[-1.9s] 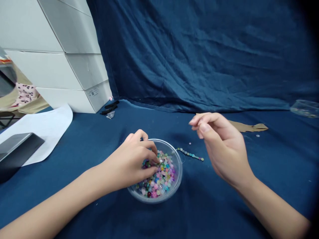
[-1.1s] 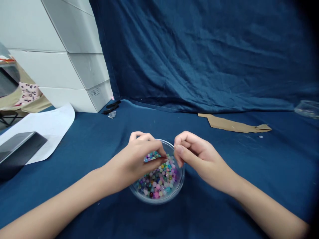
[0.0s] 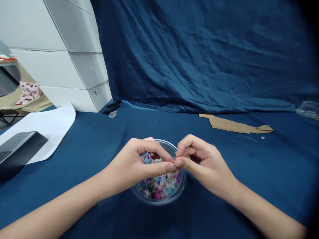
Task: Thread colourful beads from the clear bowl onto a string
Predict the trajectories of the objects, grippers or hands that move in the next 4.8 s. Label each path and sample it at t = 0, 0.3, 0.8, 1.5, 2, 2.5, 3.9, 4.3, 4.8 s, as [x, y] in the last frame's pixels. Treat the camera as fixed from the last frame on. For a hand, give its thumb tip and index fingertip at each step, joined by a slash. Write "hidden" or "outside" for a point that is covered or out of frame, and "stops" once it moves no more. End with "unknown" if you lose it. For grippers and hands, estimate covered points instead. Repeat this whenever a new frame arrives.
clear string with colourful beads: hidden hidden [194, 156] [188, 152] [183, 149] hidden [181, 151] [191, 152] [194, 155]
left hand: [175, 170]/[176, 167] [177, 169]/[176, 165] [172, 158]/[169, 156] [173, 162]/[174, 151] [173, 166]/[176, 157] [173, 165]/[177, 155] [170, 159]/[167, 144] [169, 156]/[167, 144] [168, 151]/[166, 150]
right hand: [170, 165]/[178, 159] [170, 163]/[179, 159] [176, 155]/[175, 155] [180, 151]/[182, 155] [180, 157]/[182, 159] [178, 156]/[180, 159] [181, 142]/[179, 146] [177, 156]/[169, 144] [171, 156]/[171, 158]

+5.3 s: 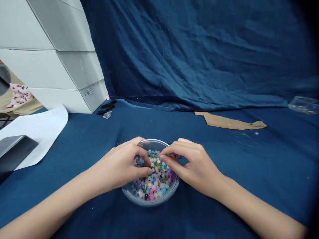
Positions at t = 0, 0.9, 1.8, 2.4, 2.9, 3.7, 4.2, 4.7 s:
clear string with colourful beads: [178, 156] [189, 156] [187, 155] hidden hidden hidden hidden hidden
left hand: [152, 170]/[149, 169] [160, 160]/[159, 157] [155, 160]/[153, 161] [157, 161]/[161, 159] [159, 160]/[165, 154] [157, 159]/[164, 150] [157, 158]/[163, 150] [159, 159]/[162, 155]
right hand: [163, 157]/[162, 161] [171, 154]/[170, 159] [168, 156]/[168, 160] [167, 156]/[166, 160] [167, 154]/[166, 158] [168, 153]/[167, 159] [166, 154]/[166, 159] [166, 158]/[164, 162]

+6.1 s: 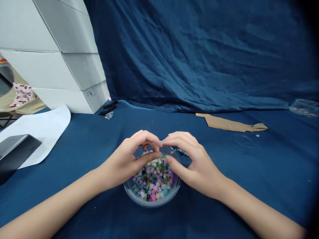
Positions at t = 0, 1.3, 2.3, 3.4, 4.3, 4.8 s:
clear string with colourful beads: hidden [183, 154] [190, 156] [186, 154] [188, 156] hidden
left hand: [160, 153]/[161, 148] [152, 171]/[154, 171] [162, 161]/[164, 158] [160, 165]/[161, 158] [162, 161]/[163, 155] [162, 160]/[163, 154]
right hand: [169, 155]/[163, 147] [167, 154]/[167, 159] [177, 154]/[176, 157] [171, 155]/[171, 158] [168, 156]/[167, 158] [169, 158]/[171, 163]

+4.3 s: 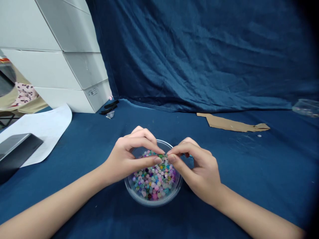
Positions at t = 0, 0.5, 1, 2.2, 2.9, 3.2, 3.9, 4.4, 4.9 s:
left hand: [163, 160]/[165, 155] [163, 159]/[165, 154] [164, 161]/[168, 156] [166, 160]/[157, 163] [161, 150]/[157, 156] [160, 151]/[157, 156] [159, 155]/[157, 156] [155, 163]/[153, 162] [162, 159]/[166, 157]
right hand: [170, 155]/[169, 158] [170, 158]/[172, 163] [169, 159]/[170, 164] [159, 166]/[162, 169] [186, 133]/[186, 139] [179, 144]/[176, 142] [168, 154]/[166, 158] [168, 152]/[168, 158] [171, 152]/[171, 157]

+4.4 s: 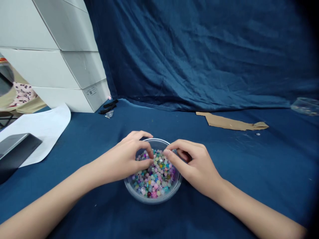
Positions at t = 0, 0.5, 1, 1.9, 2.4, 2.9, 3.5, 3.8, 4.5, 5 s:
clear string with colourful beads: hidden [191, 155] [192, 155] [192, 155] hidden hidden hidden hidden [184, 152] [186, 152]
left hand: [154, 162]/[152, 161] [161, 158]/[165, 156] [163, 160]/[166, 151] [162, 159]/[160, 155] [162, 158]/[161, 155] [163, 157]/[164, 158] [161, 154]/[166, 148] [160, 152]/[159, 145] [161, 153]/[160, 149] [158, 153]/[163, 153]
right hand: [167, 151]/[167, 157] [170, 151]/[170, 156] [172, 151]/[170, 155] [171, 151]/[169, 156] [167, 156]/[166, 160] [166, 156]/[166, 160] [166, 155]/[163, 152] [169, 148]/[167, 154] [168, 159]/[163, 148] [166, 152]/[164, 152]

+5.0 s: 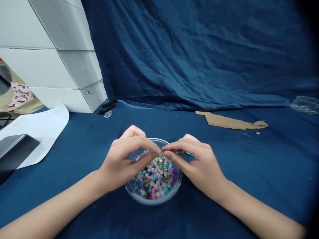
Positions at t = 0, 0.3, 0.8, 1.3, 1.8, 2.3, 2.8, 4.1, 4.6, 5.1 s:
clear string with colourful beads: [185, 153] [182, 153] [182, 153] [183, 153] [190, 155] hidden hidden hidden [191, 154] [175, 152]
purple bead: hidden hidden hidden [153, 167] [160, 150] [160, 154] [161, 155] [163, 158] hidden hidden
left hand: [157, 154]/[162, 154] [155, 154]/[158, 154] [152, 167]/[150, 166] [154, 168]/[153, 169] [159, 154]/[162, 148] [160, 161]/[166, 153] [161, 161]/[165, 154] [163, 164]/[166, 151] [158, 158]/[154, 143] [160, 159]/[155, 146]
right hand: [165, 153]/[163, 153] [166, 152]/[164, 155] [167, 151]/[164, 154] [167, 151]/[165, 155] [173, 149]/[174, 154] [172, 155]/[173, 158] [171, 157]/[171, 159] [164, 161]/[161, 159] [174, 144]/[175, 151] [177, 144]/[177, 148]

